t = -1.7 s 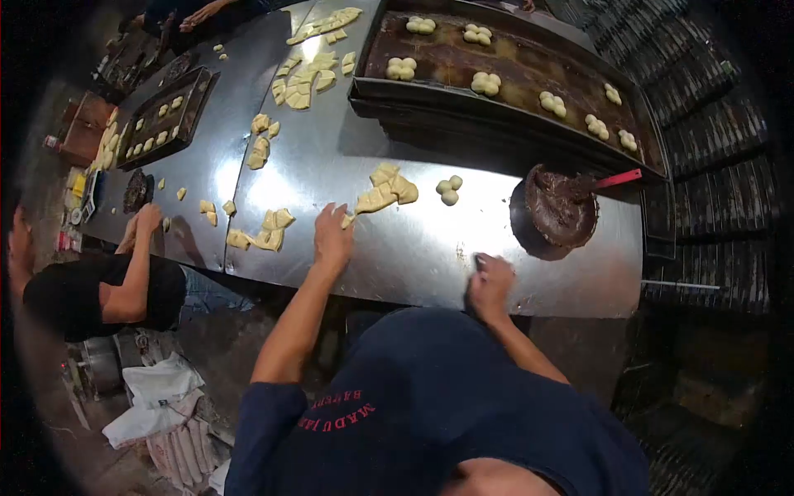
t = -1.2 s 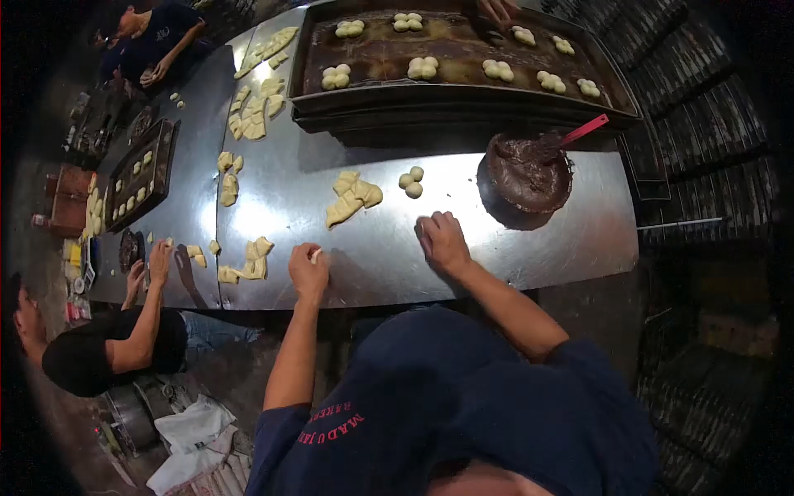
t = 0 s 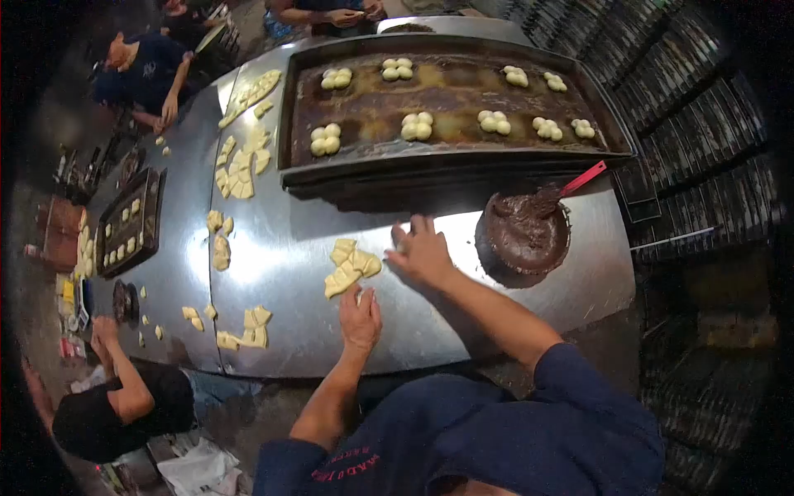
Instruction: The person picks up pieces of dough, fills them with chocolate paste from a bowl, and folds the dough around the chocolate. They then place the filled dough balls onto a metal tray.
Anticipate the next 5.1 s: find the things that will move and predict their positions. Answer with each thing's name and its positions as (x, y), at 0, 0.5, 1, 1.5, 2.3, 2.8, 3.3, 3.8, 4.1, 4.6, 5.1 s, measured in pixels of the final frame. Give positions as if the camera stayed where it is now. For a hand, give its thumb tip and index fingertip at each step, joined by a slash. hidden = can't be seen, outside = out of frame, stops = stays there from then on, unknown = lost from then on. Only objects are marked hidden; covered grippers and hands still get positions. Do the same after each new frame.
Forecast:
filled dough ball: hidden (488, 138) (477, 99) (469, 74) stops
cluster of dough balls: (402, 247) (488, 132) (473, 93) (463, 69) stops
small dough piece: (360, 295) hidden hidden hidden (498, 327) (517, 255) (509, 254) (525, 270) (499, 289) hidden hidden
torn dough chunk: hidden hidden hidden hidden hidden hidden hidden hidden hidden (368, 257) (391, 257)
left hand: (373, 299)/(370, 289) (373, 300)/(372, 288) (373, 300)/(371, 288) (371, 309)/(366, 300) (467, 256)/(484, 290) (465, 236)/(478, 247) (485, 237)/(486, 238) (496, 248)/(498, 244) (481, 281)/(484, 272) (391, 261)/(364, 246) (340, 285)/(331, 268)
right hand: (391, 253)/(401, 228) (472, 133)/(473, 119) (442, 67)/(453, 58) (449, 232)/(445, 226) (506, 291)/(489, 305) (518, 253)/(515, 250) (506, 273)/(512, 261) (530, 303)/(545, 289) (507, 319)/(507, 313) (439, 319)/(437, 306) (431, 292)/(427, 284)

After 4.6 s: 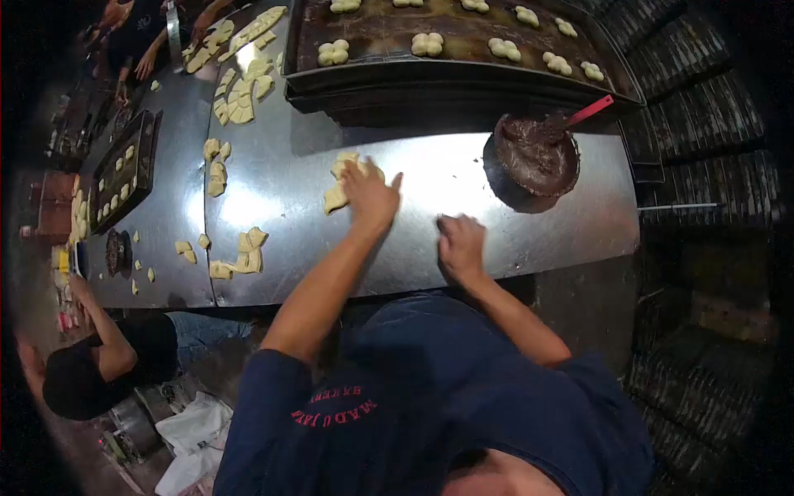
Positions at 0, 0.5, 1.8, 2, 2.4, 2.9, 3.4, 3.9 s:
small dough piece: hidden (337, 202) (349, 252) (351, 260) (399, 231) (504, 219) (509, 145) (500, 148)
torn dough chunk: (371, 171) (396, 171) (396, 171) (396, 171) (396, 171) (396, 171) (396, 171) hidden
left hand: (396, 175)/(368, 160) (341, 199)/(333, 181) (351, 252)/(345, 241) (352, 261)/(350, 251) (399, 224)/(390, 217) (493, 138)/(504, 177) (470, 135)/(482, 150) (484, 129)/(485, 131)
right hand: (444, 236)/(442, 222) (437, 208)/(433, 200) (448, 237)/(449, 232) (434, 186)/(436, 178) (427, 200)/(426, 192) (518, 186)/(504, 203) (510, 144)/(507, 145) (502, 169)/(509, 152)

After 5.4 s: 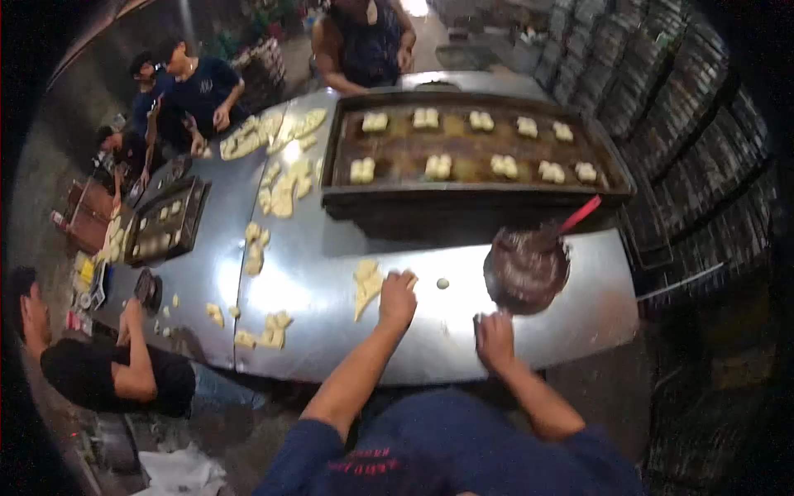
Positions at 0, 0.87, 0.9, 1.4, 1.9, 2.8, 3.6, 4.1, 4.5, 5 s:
small dough piece: hidden hidden hidden (452, 291) hidden hidden hidden hidden hidden (439, 276)
small dough piece: hidden (368, 334) (367, 335) (352, 339) (362, 339) (493, 289) (489, 257) (474, 258) (463, 290) hidden
left hand: (402, 285)/(403, 279) (369, 337)/(371, 327) (367, 337)/(368, 328) (354, 343)/(353, 332) (350, 349)/(339, 341) (452, 263)/(476, 285) (467, 244)/(476, 250) (467, 254)/(470, 250) (455, 281)/(461, 274) (373, 271)/(364, 263)
right hand: (468, 318)/(467, 319) (452, 340)/(453, 330) (445, 341)/(445, 331) (454, 289)/(456, 284) (474, 281)/(467, 287) (503, 287)/(497, 284) (499, 252)/(502, 247) (483, 288)/(486, 275) (488, 301)/(485, 287) (440, 310)/(438, 300)

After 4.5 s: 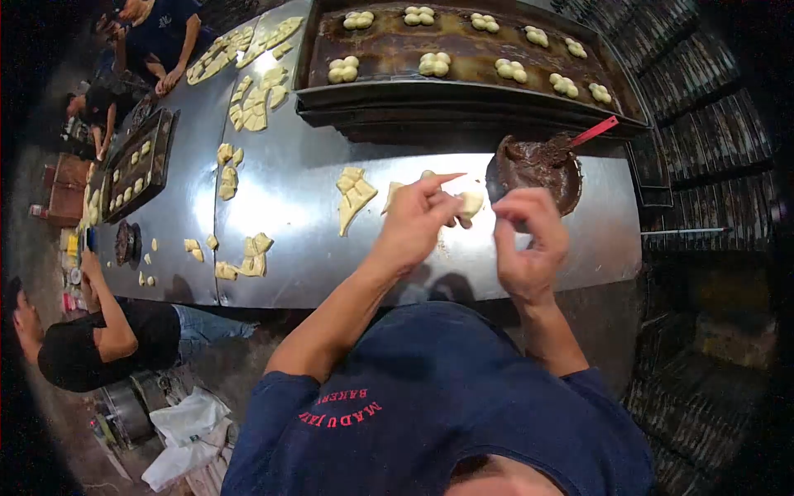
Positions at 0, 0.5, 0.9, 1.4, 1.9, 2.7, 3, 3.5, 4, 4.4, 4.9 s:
small dough piece: (468, 203) hidden hidden hidden hidden hidden hidden (434, 189) stops
small dough piece: hidden (348, 180) (339, 221) (369, 250) (354, 245) (585, 214) (531, 230) (533, 179) (515, 167) (532, 178) (456, 266)
left hand: (460, 192)/(465, 184) (358, 180)/(348, 172) (331, 215)/(326, 205) (359, 250)/(355, 237) (361, 252)/(355, 238) (503, 160)/(511, 199) (447, 176)/(470, 203) (486, 151)/(500, 170) (471, 149)/(468, 138) (427, 160)/(441, 154) (467, 246)/(483, 217)
right hand: (500, 220)/(499, 202) (436, 224)/(434, 213) (438, 223)/(437, 213) (467, 253)/(469, 244) (449, 260)/(452, 251) (549, 163)/(527, 199) (510, 215)/(498, 226) (525, 173)/(512, 172) (496, 177)/(510, 159) (465, 197)/(475, 185) (479, 246)/(473, 222)

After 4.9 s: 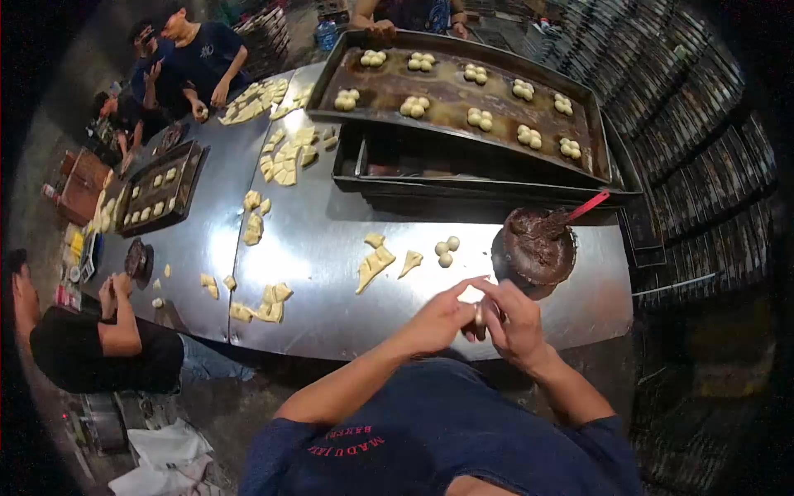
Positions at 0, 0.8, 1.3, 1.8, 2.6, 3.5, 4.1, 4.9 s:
small dough piece: (479, 315) hidden hidden hidden hidden (408, 167) stops
small dough piece: (373, 239) (370, 247) (382, 267) (395, 289) (395, 289) (461, 280) (536, 266) (512, 254)
left hand: (479, 307)/(491, 283) (371, 247)/(372, 242) (413, 281)/(413, 271) (392, 293)/(392, 284) (391, 293)/(391, 282) (395, 296)/(397, 286) (523, 260)/(520, 266) (481, 238)/(495, 252)
right hand: (488, 307)/(485, 287) (452, 310)/(453, 303) (485, 291)/(487, 291) (477, 312)/(479, 309) (444, 278)/(446, 267) (426, 68)/(411, 43) (544, 241)/(541, 259) (514, 258)/(513, 255)

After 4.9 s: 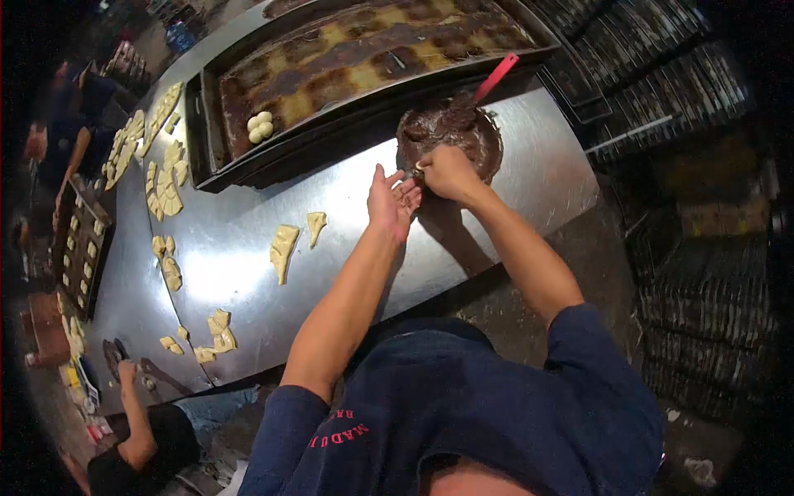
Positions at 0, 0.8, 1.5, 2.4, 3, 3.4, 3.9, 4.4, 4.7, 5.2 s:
small dough piece: (421, 166) (356, 203) hidden hidden hidden (371, 258) (355, 239) (339, 220) (339, 220) hidden
small dough piece: hidden (269, 310) (276, 257) (316, 307) (302, 303) (292, 300) (359, 226) (420, 182) (413, 164) (342, 204)
left hand: (376, 166)/(403, 171) (341, 205)/(347, 188) (288, 265)/(274, 247) (324, 317)/(323, 301) (304, 301)/(300, 291) (308, 306)/(301, 295) (341, 230)/(352, 222) (359, 170)/(396, 181) (373, 165)/(398, 168) (336, 192)/(348, 187)
right hand: (425, 170)/(423, 166) (360, 216)/(371, 198) (390, 260)/(381, 251) (364, 235)/(363, 229) (373, 270)/(371, 263) (369, 256)/(371, 247) (344, 168)/(364, 197) (421, 174)/(413, 173) (417, 154)/(411, 162) (348, 217)/(353, 204)

